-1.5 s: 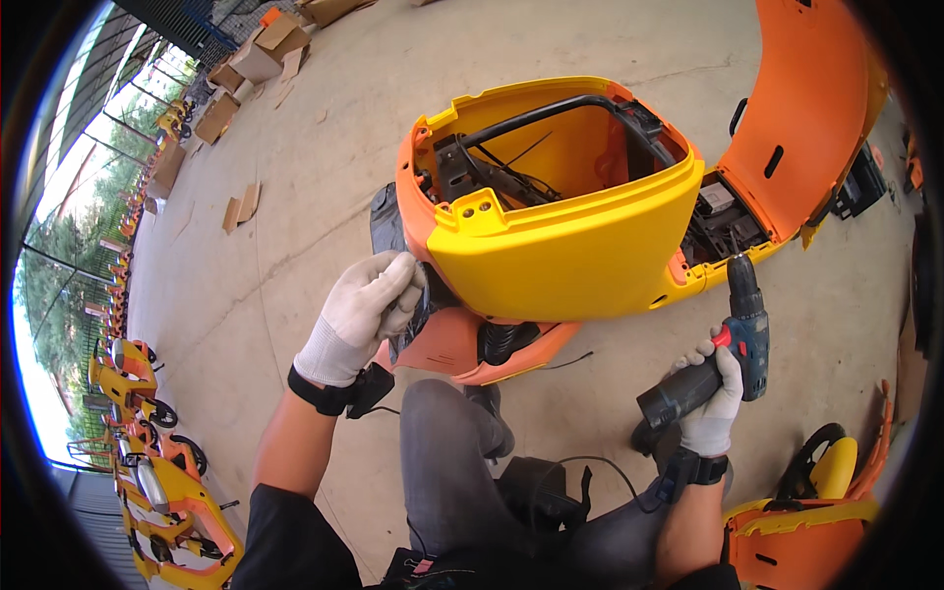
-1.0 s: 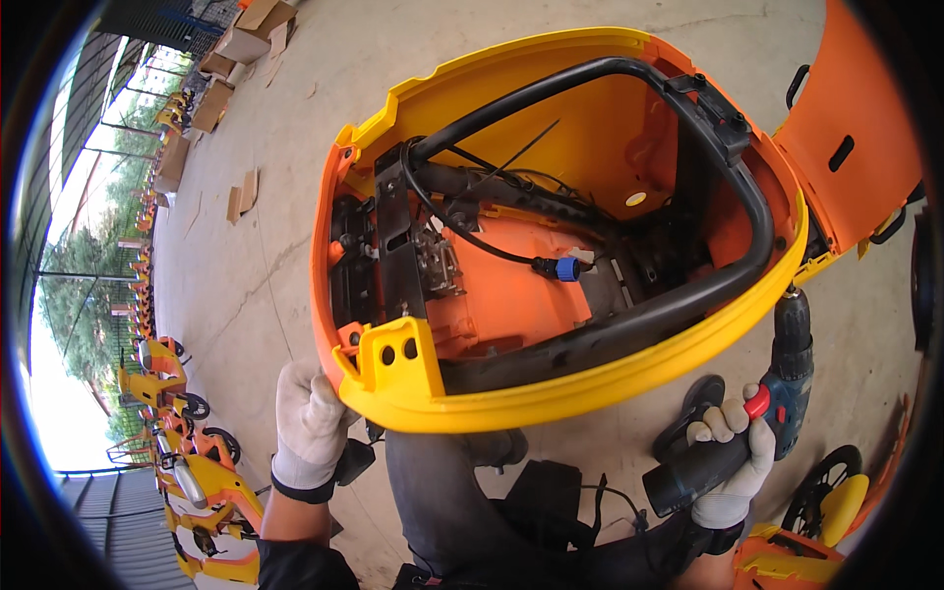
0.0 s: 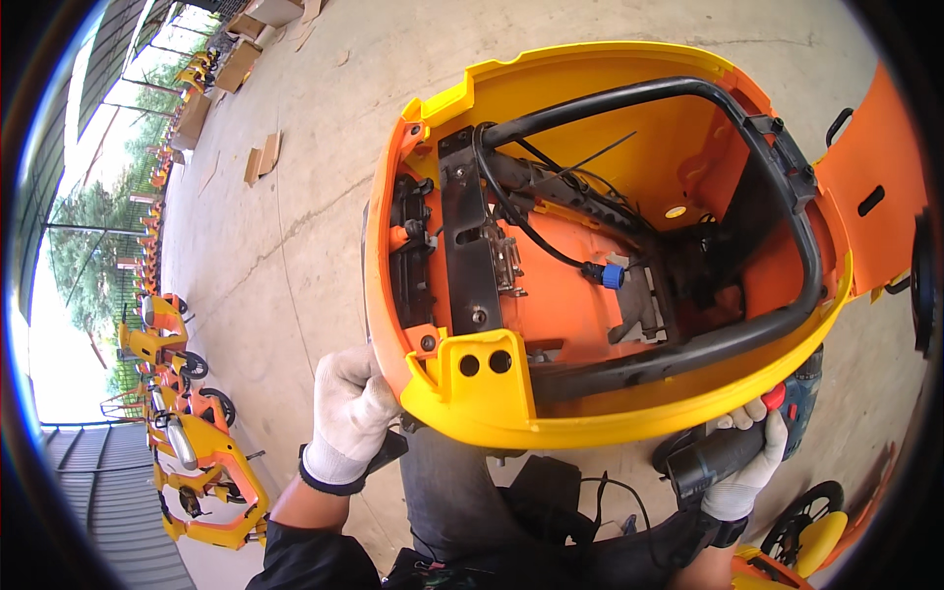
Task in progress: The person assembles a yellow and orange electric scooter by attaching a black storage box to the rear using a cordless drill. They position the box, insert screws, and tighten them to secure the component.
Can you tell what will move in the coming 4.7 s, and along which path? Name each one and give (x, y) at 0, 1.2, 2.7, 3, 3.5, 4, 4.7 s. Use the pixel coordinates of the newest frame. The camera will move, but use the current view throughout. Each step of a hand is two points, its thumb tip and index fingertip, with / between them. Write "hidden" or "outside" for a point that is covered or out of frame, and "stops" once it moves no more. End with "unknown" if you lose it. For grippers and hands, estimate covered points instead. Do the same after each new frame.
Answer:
blue and black cordless drill: (767, 420) (726, 459) (742, 418) (768, 415) hidden outside hidden
left hand: (391, 378)/(421, 365) (399, 311)/(426, 270) (358, 358)/(375, 336) (429, 377)/(445, 362) (348, 379)/(397, 403) (145, 483)/(189, 525) unknown
right hand: (780, 413)/(771, 389) (708, 452)/(703, 445) (735, 409)/(723, 402) (764, 400)/(758, 394) unknown

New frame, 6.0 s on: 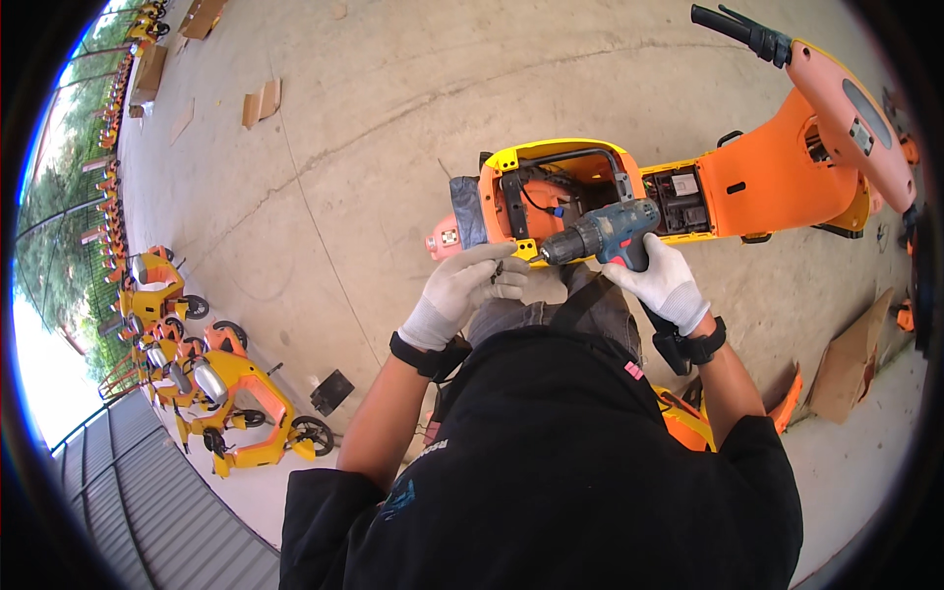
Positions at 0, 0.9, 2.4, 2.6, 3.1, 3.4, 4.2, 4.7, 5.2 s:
blue and black cordless drill: (611, 236) (611, 238) (609, 236) (608, 240) (614, 242) (607, 237) (582, 197) (576, 196) (571, 194)
left hand: (490, 263)/(513, 248) (509, 275)/(521, 263) (518, 279)/(520, 284) (521, 283)/(522, 293) (532, 263)/(533, 278) (523, 220)/(532, 256) (495, 215)/(481, 233) (493, 211)/(479, 225) (491, 213)/(477, 227)
right hand: (608, 270)/(636, 252) (609, 273)/(638, 253) (607, 276)/(641, 248) (605, 278)/(637, 251) (611, 275)/(641, 258) (605, 264)/(631, 258) (575, 207)/(584, 217) (569, 206)/(581, 214) (565, 202)/(580, 205)

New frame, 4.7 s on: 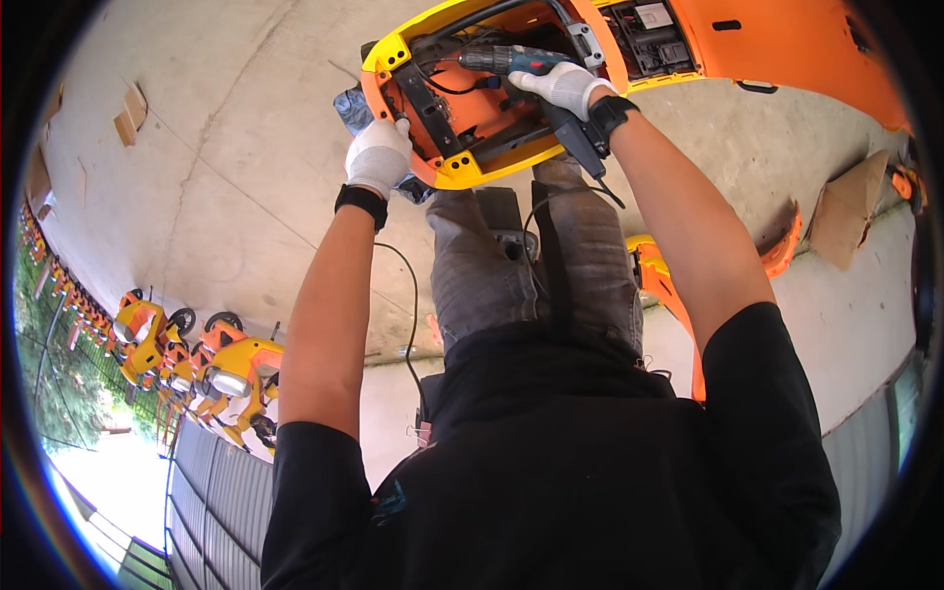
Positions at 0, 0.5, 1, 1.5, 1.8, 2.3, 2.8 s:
blue and black cordless drill: (516, 62) (508, 57) (503, 55) (492, 63) stops
right hand: (509, 80)/(529, 82) (502, 73)/(523, 68) (494, 73)/(516, 68) (487, 79)/(512, 73) (486, 80)/(511, 76) (489, 82)/(505, 78) (493, 79)/(505, 82)

